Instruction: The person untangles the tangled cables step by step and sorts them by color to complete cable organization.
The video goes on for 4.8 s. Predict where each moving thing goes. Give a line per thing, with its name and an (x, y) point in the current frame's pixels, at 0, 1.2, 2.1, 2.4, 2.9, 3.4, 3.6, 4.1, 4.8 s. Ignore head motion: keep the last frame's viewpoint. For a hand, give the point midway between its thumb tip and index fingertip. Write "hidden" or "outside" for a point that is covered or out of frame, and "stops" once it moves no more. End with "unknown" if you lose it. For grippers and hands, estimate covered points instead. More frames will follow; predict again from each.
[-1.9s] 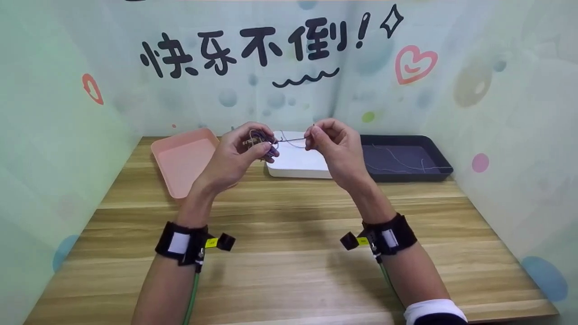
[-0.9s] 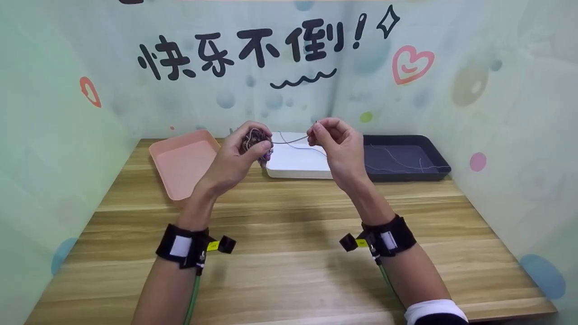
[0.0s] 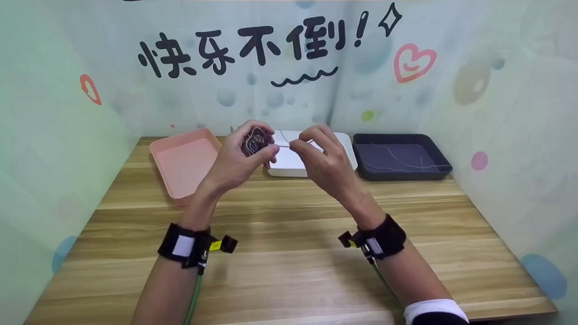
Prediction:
tangled cable bundle: (256, 141) (227, 132) (185, 123) (183, 123) (180, 122) (190, 124) (199, 127) (237, 143) (271, 164)
brown cable: (284, 146) (288, 136) (310, 131) (260, 149) (197, 159) (188, 170) (186, 166) stops
left hand: (274, 136) (241, 123) (200, 109) (198, 108) (195, 107) (204, 110) (214, 114) (252, 136) (288, 160)
right hand: (291, 139) (328, 123) (337, 126) (280, 143) (218, 148) (213, 159) (225, 156) (275, 139) (281, 149)

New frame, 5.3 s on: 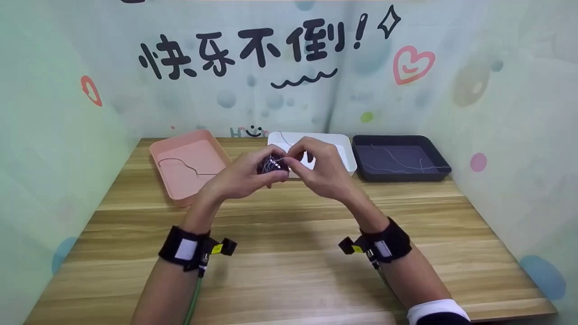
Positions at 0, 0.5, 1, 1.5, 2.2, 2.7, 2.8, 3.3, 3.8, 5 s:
tangled cable bundle: (273, 164) (267, 155) (265, 157) (260, 162) (254, 157) (259, 158) (260, 159) (260, 156) (261, 153) (250, 145)
gray cable: (284, 159) (291, 150) (291, 148) (282, 157) (282, 161) (291, 157) (291, 156) (292, 152) (291, 154) (295, 145)
left hand: (287, 162) (282, 153) (280, 157) (271, 160) (269, 158) (272, 159) (272, 159) (273, 158) (279, 151) (265, 145)
right hand: (285, 153) (298, 140) (297, 134) (279, 160) (291, 154) (300, 148) (301, 147) (304, 141) (302, 145) (322, 132)

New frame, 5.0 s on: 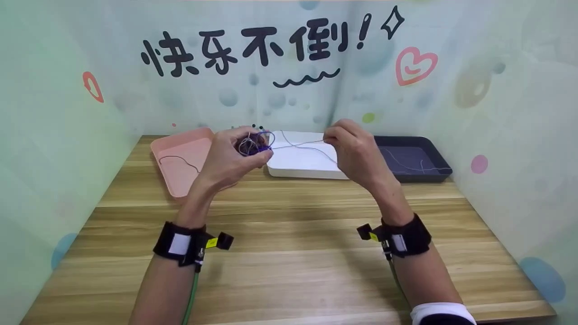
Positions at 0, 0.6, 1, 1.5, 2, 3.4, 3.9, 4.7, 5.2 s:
tangled cable bundle: (253, 144) (237, 139) (211, 130) (222, 133) (229, 136) (271, 167) (272, 167) (269, 163) (268, 161)
gray cable: (298, 144) (306, 132) (349, 125) (393, 144) (389, 157) (398, 160) stops
left hand: (268, 144) (253, 139) (227, 129) (238, 132) (245, 137) (290, 168) (291, 169) (284, 164) (286, 160)
right hand: (325, 132) (347, 121) (386, 117) (428, 137) (416, 152) (275, 156) (283, 158) (294, 153) (297, 152)

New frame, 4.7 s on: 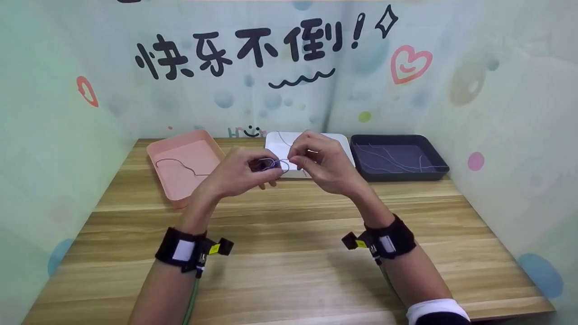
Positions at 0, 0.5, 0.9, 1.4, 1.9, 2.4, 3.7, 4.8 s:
tangled cable bundle: (265, 164) (264, 163) (256, 162) (251, 160) (244, 153) (256, 161) (266, 161) (260, 158)
gray cable: (284, 161) (288, 159) (293, 155) (298, 148) (293, 145) (295, 147) (289, 158) (295, 151)
left hand: (280, 165) (281, 161) (273, 161) (267, 162) (260, 149) (272, 158) (281, 162) (273, 156)
right hand: (289, 155) (293, 153) (309, 144) (327, 130) (325, 135) (297, 139) (302, 143) (316, 135)

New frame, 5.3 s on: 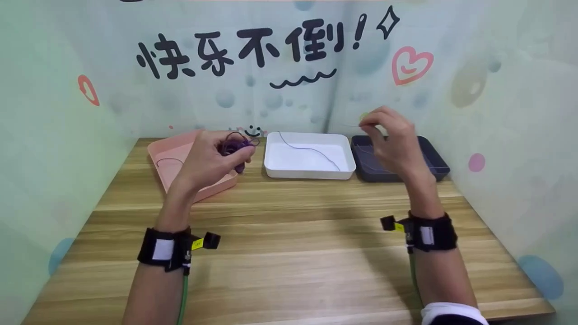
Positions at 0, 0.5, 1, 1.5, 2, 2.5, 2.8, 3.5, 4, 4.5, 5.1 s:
tangled cable bundle: (236, 147) (242, 146) (245, 147) (253, 151) (257, 154) (264, 158) (260, 156) (249, 152) (247, 153) (243, 152) (217, 138)
gray cable: (321, 128) (387, 137) (384, 152) (404, 160) (404, 160) (404, 160) hidden hidden hidden hidden hidden
purple cable: hidden hidden hidden (272, 147) (280, 153) (282, 157) (287, 152) (287, 154) (293, 149) (307, 142) (319, 112)
left hand: (252, 144) (257, 143) (262, 144) (269, 146) (275, 152) (280, 157) (276, 156) (263, 152) (262, 151) (261, 154) (236, 133)
right hand: (361, 119) (406, 132) (389, 145) (352, 121) (287, 141) (288, 147) (295, 143) (306, 145) (322, 137) (342, 124) (367, 111)

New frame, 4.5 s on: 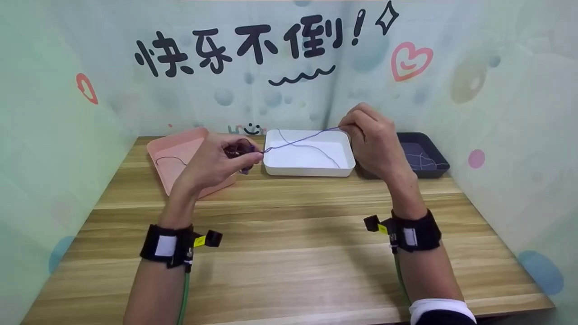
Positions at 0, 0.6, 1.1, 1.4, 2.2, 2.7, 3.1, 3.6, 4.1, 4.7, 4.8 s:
tangled cable bundle: (241, 149) (215, 135) (215, 136) (224, 137) (244, 142) (261, 147) (264, 150) (257, 145) (242, 136) stops
purple cable: (305, 138) (317, 109) (310, 147) (302, 152) (293, 149) stops
left hand: (260, 150) (235, 130) (234, 126) (241, 128) (257, 129) (266, 128) (272, 133) (263, 126) (251, 119) stops
right hand: (341, 120) (366, 107) (344, 128) (329, 134) (302, 129) (269, 151) (270, 154) (278, 148) (289, 143) (303, 150) (305, 147)

